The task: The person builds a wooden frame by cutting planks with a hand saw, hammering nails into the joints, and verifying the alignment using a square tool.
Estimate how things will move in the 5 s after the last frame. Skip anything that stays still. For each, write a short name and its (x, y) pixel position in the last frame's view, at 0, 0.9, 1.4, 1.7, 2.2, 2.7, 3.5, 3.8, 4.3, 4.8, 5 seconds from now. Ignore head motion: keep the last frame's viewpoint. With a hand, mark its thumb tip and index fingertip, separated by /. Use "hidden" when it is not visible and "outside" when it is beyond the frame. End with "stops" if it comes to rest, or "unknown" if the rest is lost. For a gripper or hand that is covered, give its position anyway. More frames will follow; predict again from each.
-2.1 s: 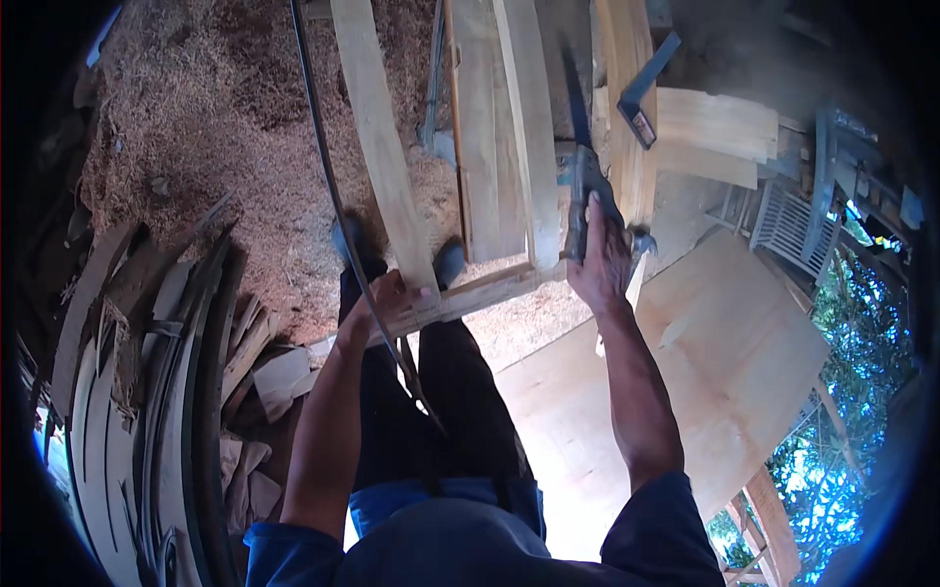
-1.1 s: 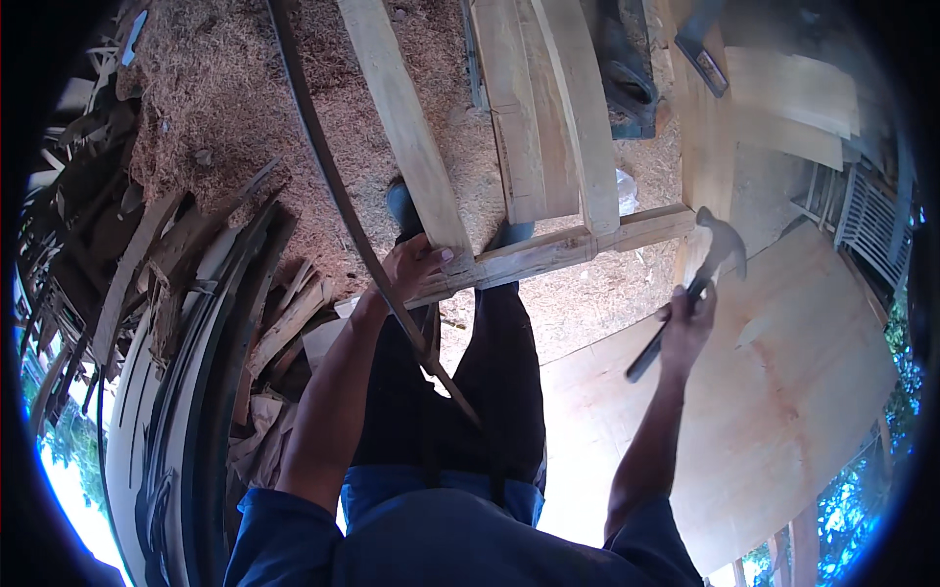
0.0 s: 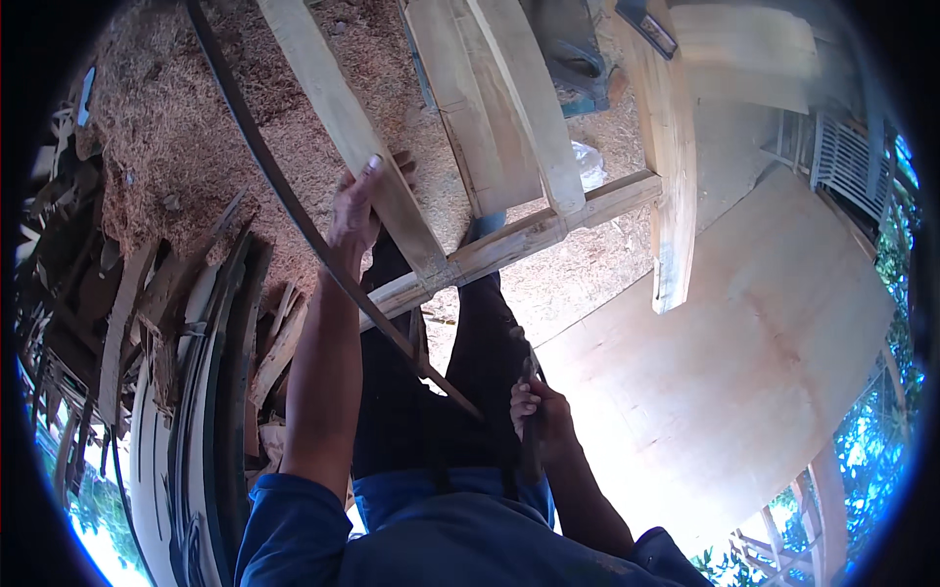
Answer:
claw hammer: (527, 389) (486, 352) (474, 442) (388, 428) (387, 400) (399, 385) (518, 365) (664, 213) (674, 214) stops
metal try square: (637, 15) (637, 15) (637, 15) (637, 15) (637, 15) (637, 15) (637, 15) (637, 15) (637, 15) (604, 5) (431, 158)
left hand: (374, 165)/(386, 160) (355, 154)/(378, 153) (274, 135)/(296, 153) (271, 120)/(293, 155) (271, 121)/(294, 152) (275, 124)/(296, 164) (301, 196)/(317, 202) (313, 312)/(315, 295) (533, 257)/(491, 226) (582, 308)/(556, 296) (534, 345)/(512, 345)
right hand: (532, 376)/(518, 379) (488, 341)/(477, 343) (480, 413)/(475, 418) (392, 416)/(391, 424) (378, 391)/(376, 399) (397, 386)/(398, 393) (493, 361)/(514, 340) (651, 200)/(668, 188) (648, 73)/(670, 36) (610, 90)/(606, 53) (504, 224)/(472, 196)

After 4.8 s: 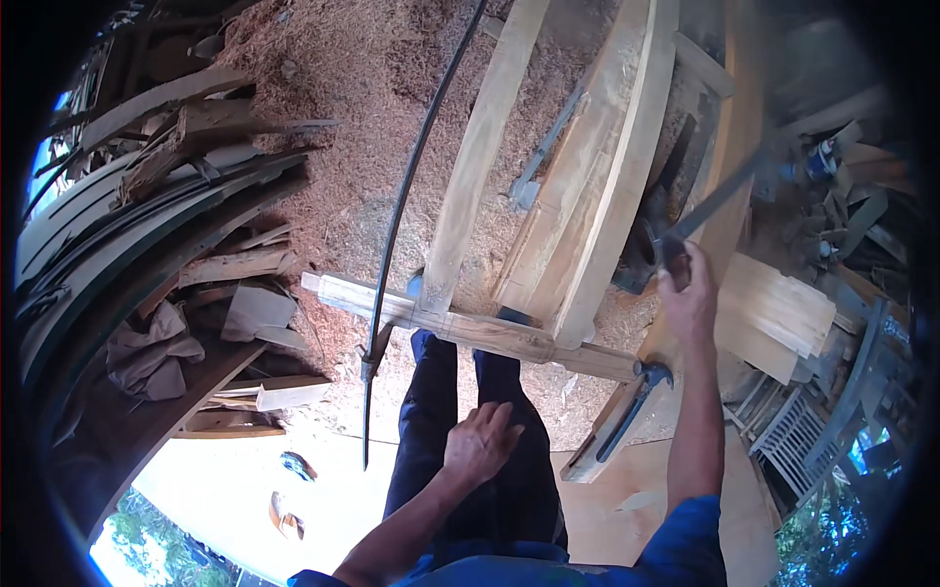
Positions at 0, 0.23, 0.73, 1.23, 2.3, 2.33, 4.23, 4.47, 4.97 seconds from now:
metal try square: (698, 216) (503, 229) (494, 238) (486, 233) stops
left hand: (516, 429)/(501, 407) (443, 438)/(424, 425) (436, 425)/(416, 414) (437, 426)/(416, 414) (440, 420)/(418, 405) (441, 420)/(419, 405) (456, 424)/(437, 412) stops
right hand: (656, 278)/(672, 251) (510, 320)/(509, 280) (503, 317)/(494, 290) (496, 314)/(487, 286) (489, 311)/(482, 287) stops

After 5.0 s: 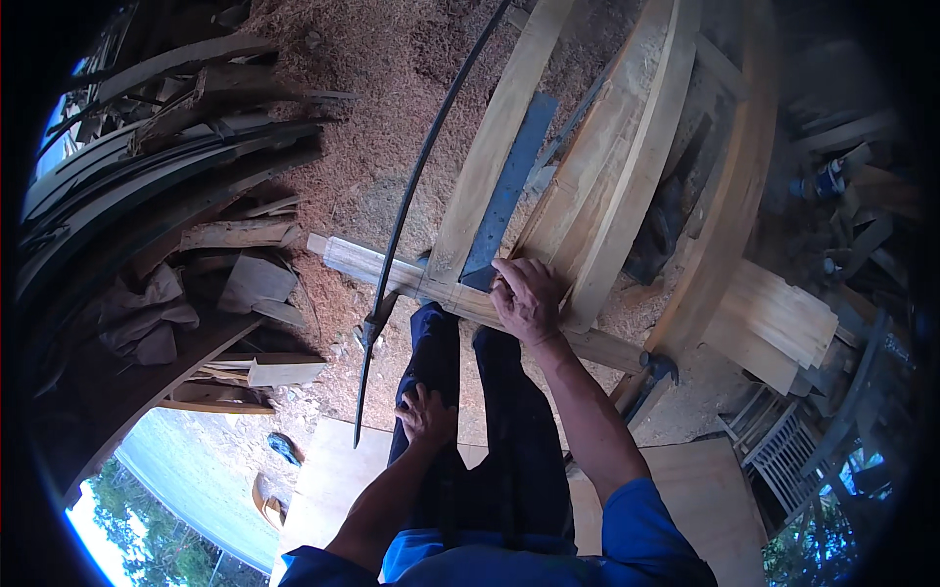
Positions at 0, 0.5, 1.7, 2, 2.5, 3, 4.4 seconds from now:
metal try square: (501, 205) (494, 212) (493, 211) (492, 212) (494, 211) (493, 208) (440, 174)
left hand: (451, 410)/(432, 396) (449, 409)/(430, 396) (443, 409)/(423, 395) (442, 409)/(422, 394) (438, 407)/(420, 391) (436, 406)/(417, 391) (402, 254)/(406, 235)
right hand: (500, 283)/(497, 263) (504, 281)/(500, 263) (501, 283)/(499, 266) (501, 283)/(499, 266) (502, 283)/(500, 265) (502, 284)/(500, 265) (512, 418)/(520, 393)

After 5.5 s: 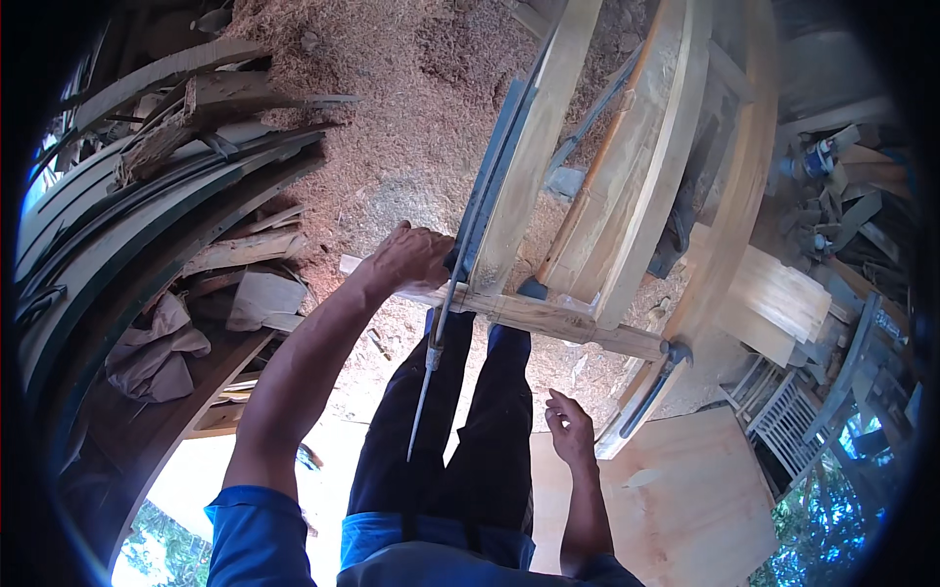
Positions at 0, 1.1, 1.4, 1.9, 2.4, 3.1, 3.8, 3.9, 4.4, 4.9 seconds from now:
hand saw with dark handle: (681, 213) (681, 213) (705, 211) (770, 285) (627, 407) (481, 373) (483, 330) (484, 321) (479, 303) (483, 315)
metal try square: (479, 198) (645, 140) (700, 207) (678, 202) (664, 237) stops
left hand: (436, 267)/(438, 254) (609, 268)/(609, 209) (643, 278)/(650, 249) (640, 264)/(647, 236) (431, 331)/(423, 325) (459, 311)/(433, 293) (444, 305)/(426, 287) stops
right hand: (549, 413)/(552, 391) (657, 264)/(679, 241) (665, 235)/(685, 203) (741, 330)/(751, 316) (611, 488)/(646, 430) (497, 458)/(522, 397) (472, 445)/(508, 370) (471, 422)/(505, 357) (462, 401)/(497, 342) (468, 430)/(505, 360)

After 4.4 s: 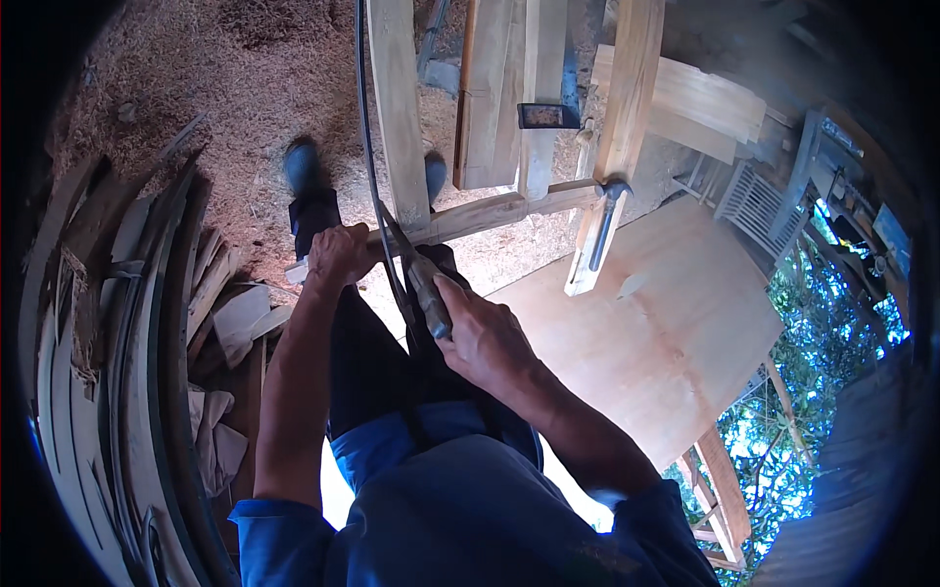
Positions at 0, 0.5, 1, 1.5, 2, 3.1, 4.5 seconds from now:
hand saw with dark handle: (417, 267) (423, 279) (407, 250) (408, 256) (408, 252) outside hidden
claw hammer: (605, 222) (605, 222) (605, 222) (605, 222) (605, 222) hidden (471, 235)
left hand: (383, 250)/(360, 243) (388, 250)/(362, 242) (384, 242)/(361, 238) (388, 249)/(359, 241) (387, 248)/(359, 240) (407, 233)/(400, 222) (410, 214)/(399, 219)
right hand: (445, 342)/(447, 283) (461, 364)/(461, 297) (434, 316)/(435, 260) (425, 315)/(429, 271) (422, 301)/(425, 274) (595, 51)/(600, 9) (461, 241)/(477, 217)

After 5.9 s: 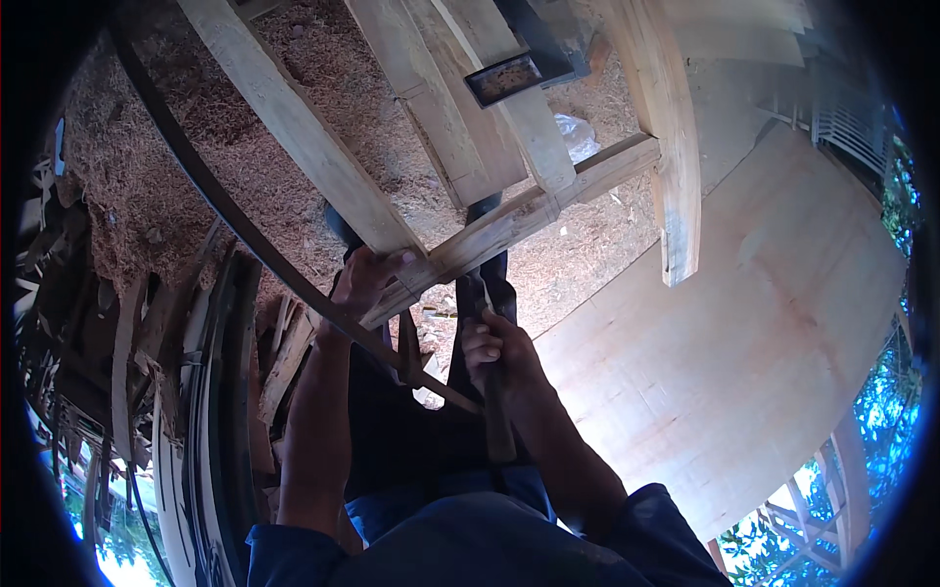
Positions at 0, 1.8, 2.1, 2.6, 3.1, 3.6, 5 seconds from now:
claw hammer: (485, 338) (570, 188) stops
metal try square: (535, 47) (370, 115) (304, 204) (318, 202) (322, 208) (337, 202) (338, 200)
left hand: (409, 255)/(409, 256) (347, 260)/(367, 238) (349, 298)/(362, 265) (349, 309)/(360, 287) (342, 295)/(350, 277) (355, 299)/(362, 282) (360, 287)/(360, 271)
right hand: (497, 314)/(486, 323) (436, 235)/(421, 213) (367, 305)/(353, 290) (371, 310)/(348, 287) (501, 299)/(482, 280) (487, 248)/(467, 231) (488, 231)/(470, 212)

